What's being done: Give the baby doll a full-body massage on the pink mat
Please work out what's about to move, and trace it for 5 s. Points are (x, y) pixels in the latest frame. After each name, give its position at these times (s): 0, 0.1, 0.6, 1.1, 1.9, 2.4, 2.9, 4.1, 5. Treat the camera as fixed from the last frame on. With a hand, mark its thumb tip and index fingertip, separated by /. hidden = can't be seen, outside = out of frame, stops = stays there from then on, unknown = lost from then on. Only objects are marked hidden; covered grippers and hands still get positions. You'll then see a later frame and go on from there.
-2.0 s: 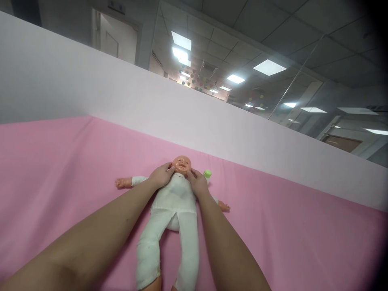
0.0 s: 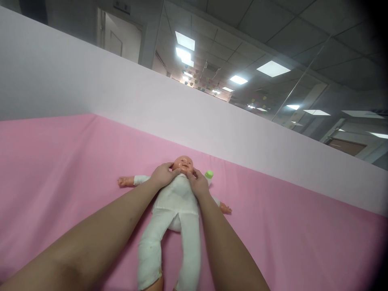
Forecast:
left hand: (180, 169)/(176, 165) (179, 167)/(176, 165) (182, 171)/(176, 165) (178, 166)/(176, 165) (180, 169)/(175, 165) (183, 160)/(181, 161) unknown
right hand: (188, 172)/(191, 168) (190, 171)/(191, 168) (184, 173)/(190, 171) (191, 170)/(189, 169) (187, 171)/(190, 170) (207, 174)/(209, 162) (210, 175)/(208, 166) (150, 195)/(155, 170) (145, 202)/(151, 173)

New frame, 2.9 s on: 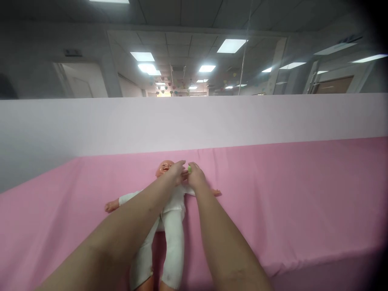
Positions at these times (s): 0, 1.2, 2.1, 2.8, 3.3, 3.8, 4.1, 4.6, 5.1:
right hand: (191, 170)/(188, 162) (127, 211)/(128, 187) (124, 218)/(126, 191) (130, 207)/(136, 185) (115, 233)/(116, 197) (127, 208)/(135, 183) (123, 219)/(127, 191) (126, 212)/(132, 183) (128, 217)/(131, 191)

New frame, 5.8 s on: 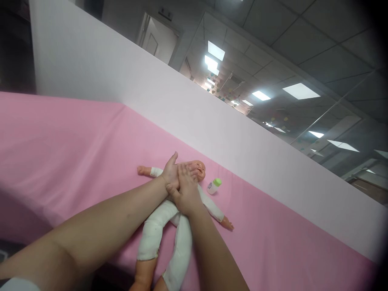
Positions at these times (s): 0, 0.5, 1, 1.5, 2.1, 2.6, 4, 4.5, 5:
baby doll in white outfit: (179, 205) (179, 205) (179, 205) (179, 205) (195, 191) (197, 196) (193, 200) (197, 199) (192, 200)
left hand: (180, 152)/(194, 160) (161, 145)/(178, 151) (179, 152)/(196, 163) (177, 155)/(183, 166) (184, 178)/(182, 179) (190, 192)/(192, 187) (186, 183)/(185, 174) (196, 225)/(210, 209) (187, 180)/(185, 175)
right hand: (167, 185)/(180, 165) (158, 200)/(167, 170) (165, 186)/(180, 165) (170, 189)/(170, 190) (171, 225)/(169, 198) (202, 192)/(198, 182) (195, 197)/(195, 183) (201, 194)/(199, 184) (201, 195)/(197, 183)

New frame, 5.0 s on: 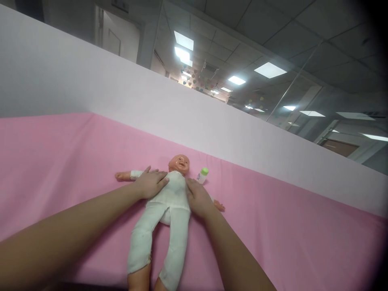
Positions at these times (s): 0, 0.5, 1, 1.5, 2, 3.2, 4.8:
left hand: (170, 179)/(170, 174) (169, 179)/(170, 175) (181, 215)/(191, 193) (172, 187)/(169, 172) (169, 181)/(168, 173) (141, 164)/(139, 159) (137, 164)/(138, 160)
right hand: (187, 191)/(182, 180) (172, 202)/(169, 186) (186, 189)/(184, 183) (188, 188)/(184, 182) (164, 212)/(165, 187) (211, 185)/(214, 190) (214, 187)/(216, 184)

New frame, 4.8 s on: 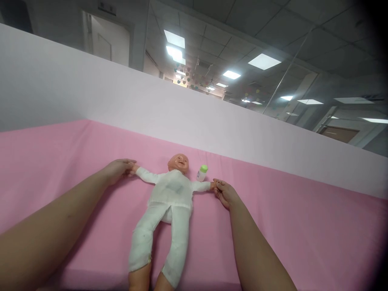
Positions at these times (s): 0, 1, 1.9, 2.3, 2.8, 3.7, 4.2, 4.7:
right hand: (214, 183)/(216, 180) (213, 184)/(213, 180) (215, 183)/(214, 180) (209, 186)/(213, 187) stops

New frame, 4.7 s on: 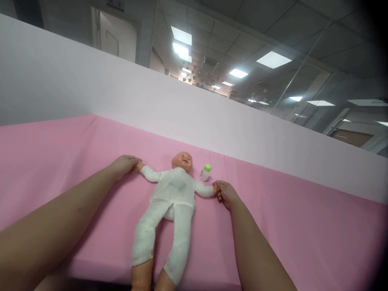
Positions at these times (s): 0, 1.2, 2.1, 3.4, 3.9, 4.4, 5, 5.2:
right hand: (215, 180)/(214, 185) (216, 184)/(214, 181) (212, 186)/(215, 186) (209, 175)/(212, 173) (192, 187)/(190, 178) (212, 176)/(211, 181) (189, 197)/(185, 188) (202, 178)/(202, 171)

